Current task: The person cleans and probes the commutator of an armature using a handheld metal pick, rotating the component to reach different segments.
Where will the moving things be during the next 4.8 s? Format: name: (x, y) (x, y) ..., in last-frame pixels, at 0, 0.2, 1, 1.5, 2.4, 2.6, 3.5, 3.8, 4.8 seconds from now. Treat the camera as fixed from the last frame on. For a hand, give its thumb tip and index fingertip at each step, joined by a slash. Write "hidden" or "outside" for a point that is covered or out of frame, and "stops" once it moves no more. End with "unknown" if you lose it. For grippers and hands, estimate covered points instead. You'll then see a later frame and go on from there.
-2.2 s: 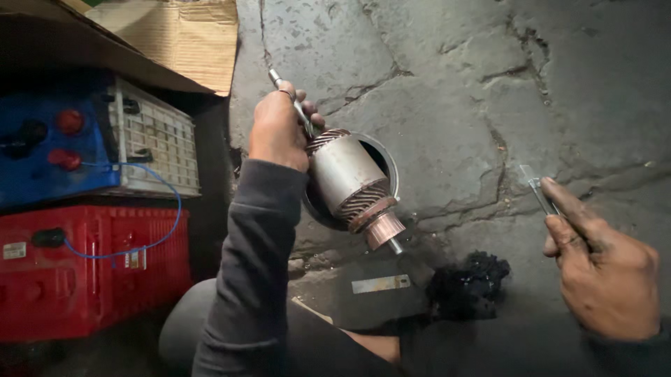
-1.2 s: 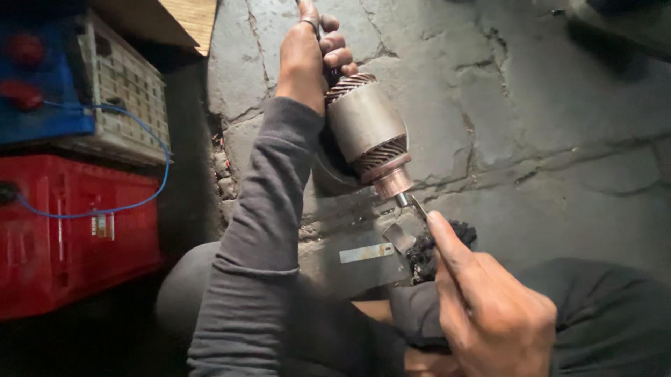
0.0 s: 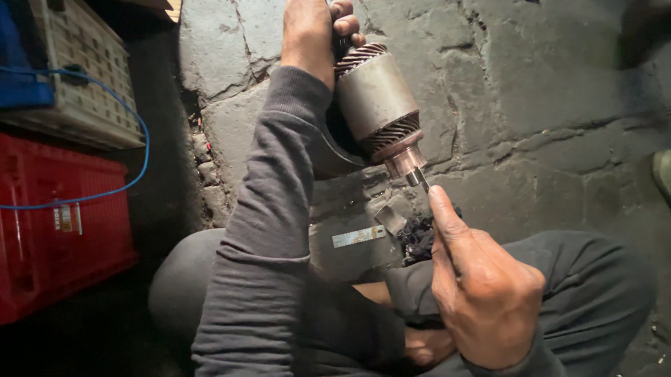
left hand: outside/(329, 4) outside/(325, 0) outside outside/(329, 2) outside outside outside outside outside
right hand: (437, 234)/(436, 189) (438, 238)/(435, 189) (427, 248)/(426, 198) (428, 248)/(424, 198) (446, 242)/(447, 195) (442, 248)/(442, 195) (456, 255)/(429, 193) (458, 254)/(432, 194) (440, 248)/(440, 189)

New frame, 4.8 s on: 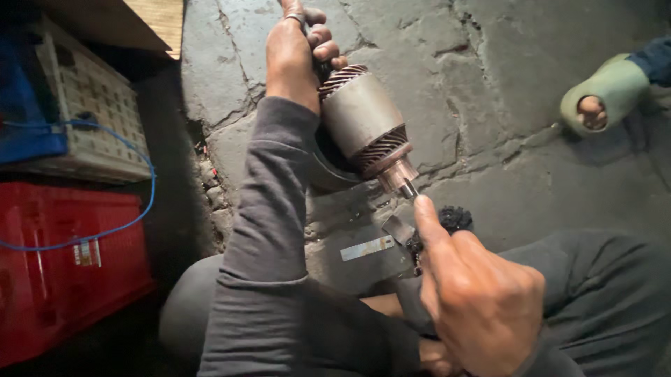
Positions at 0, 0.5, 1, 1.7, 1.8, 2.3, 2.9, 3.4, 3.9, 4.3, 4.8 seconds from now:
thin metal pick blade: (418, 197) (415, 190) (415, 192) (416, 197) (419, 201) (428, 212) (426, 210) (429, 211) (439, 212) (435, 220) (433, 228)
left hand: outside/(314, 18) (307, 10)/(318, 18) (304, 5)/(319, 15) (306, 14)/(315, 20) (307, 13)/(315, 19) (297, 8)/(308, 19) (295, 10)/(307, 21) (287, 2)/(310, 23) outside/(313, 19) outside/(311, 17) outside/(308, 20)
right hand: (429, 252)/(419, 195) (421, 239)/(416, 188) (426, 244)/(417, 192) (432, 247)/(417, 196) (441, 249)/(418, 194) (456, 256)/(419, 200) (447, 254)/(413, 196) (448, 253)/(413, 193) (466, 278)/(429, 198) (459, 261)/(424, 200) (450, 264)/(421, 204)

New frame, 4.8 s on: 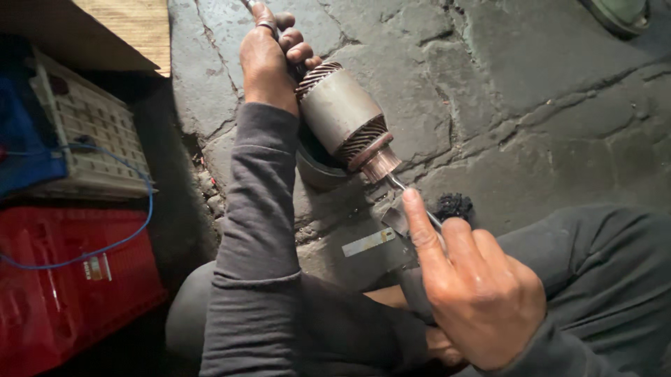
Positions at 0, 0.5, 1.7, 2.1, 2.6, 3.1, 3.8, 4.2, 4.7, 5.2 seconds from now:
thin metal pick blade: (425, 210) (423, 204) (441, 207) (434, 207) (434, 203) (436, 204) (431, 202) (427, 188) (418, 178) (422, 181)
right hand: (447, 245)/(410, 188) (445, 243)/(411, 186) (456, 245)/(426, 182) (454, 248)/(415, 184) (460, 244)/(422, 182) (457, 244)/(419, 182) (445, 250)/(420, 182) (448, 250)/(425, 178) stops

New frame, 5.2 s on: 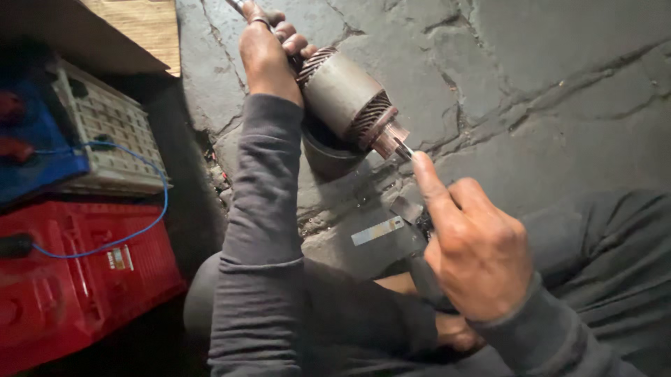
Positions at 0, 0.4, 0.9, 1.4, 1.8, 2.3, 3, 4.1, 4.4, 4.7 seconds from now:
motor armature with copper commutator: (343, 91) (344, 93) (339, 91) (337, 107) (338, 106) (338, 109) (340, 105) (336, 109) stops
thin metal pick blade: (415, 158) (433, 173) (438, 177) (477, 154) (471, 169) (438, 199) (435, 170) (421, 158) stops
right hand: (447, 224)/(419, 154) (456, 219)/(419, 158) (464, 220)/(422, 163) (517, 208)/(486, 152) (502, 199)/(494, 166) (486, 246)/(466, 212) (476, 219)/(460, 176) (484, 211)/(438, 161) stops

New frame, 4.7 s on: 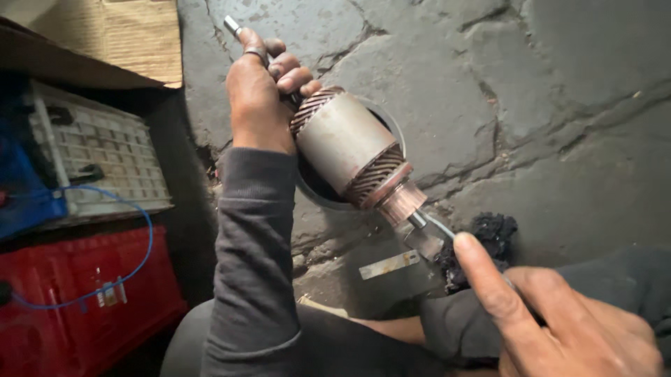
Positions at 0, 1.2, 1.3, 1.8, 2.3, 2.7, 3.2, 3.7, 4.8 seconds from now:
thin metal pick blade: (447, 232) (443, 233) (433, 223) (435, 227) (437, 224) (436, 224) (443, 231) stops
right hand: (520, 309)/(464, 247) (519, 312)/(461, 244) (510, 310)/(459, 244) (498, 312)/(461, 244) (497, 310)/(474, 241) (502, 301)/(471, 242) (516, 316)/(467, 242) (523, 314)/(465, 248) (511, 317)/(472, 252)

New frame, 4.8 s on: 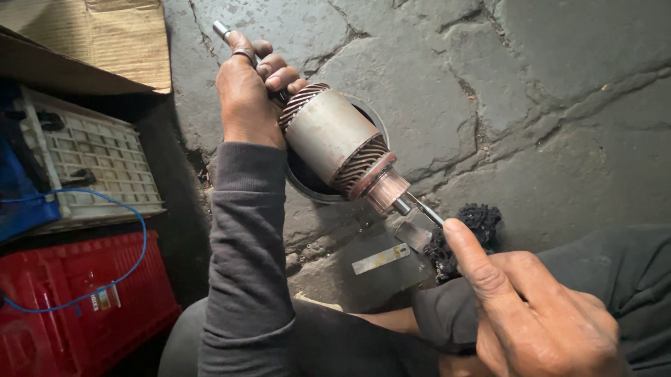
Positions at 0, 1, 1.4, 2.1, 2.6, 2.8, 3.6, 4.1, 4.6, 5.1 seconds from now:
thin metal pick blade: (432, 215) (433, 217) (425, 217) (423, 210) (454, 222) (451, 214) (432, 209) (425, 204) (427, 207) (424, 210)
right hand: (499, 292)/(460, 231) (488, 294)/(455, 231) (465, 273)/(444, 227) (478, 293)/(450, 229) (519, 301)/(486, 244) (520, 286)/(481, 227) (513, 280)/(461, 217) (501, 292)/(452, 217) (496, 287)/(442, 214) (482, 300)/(448, 218)

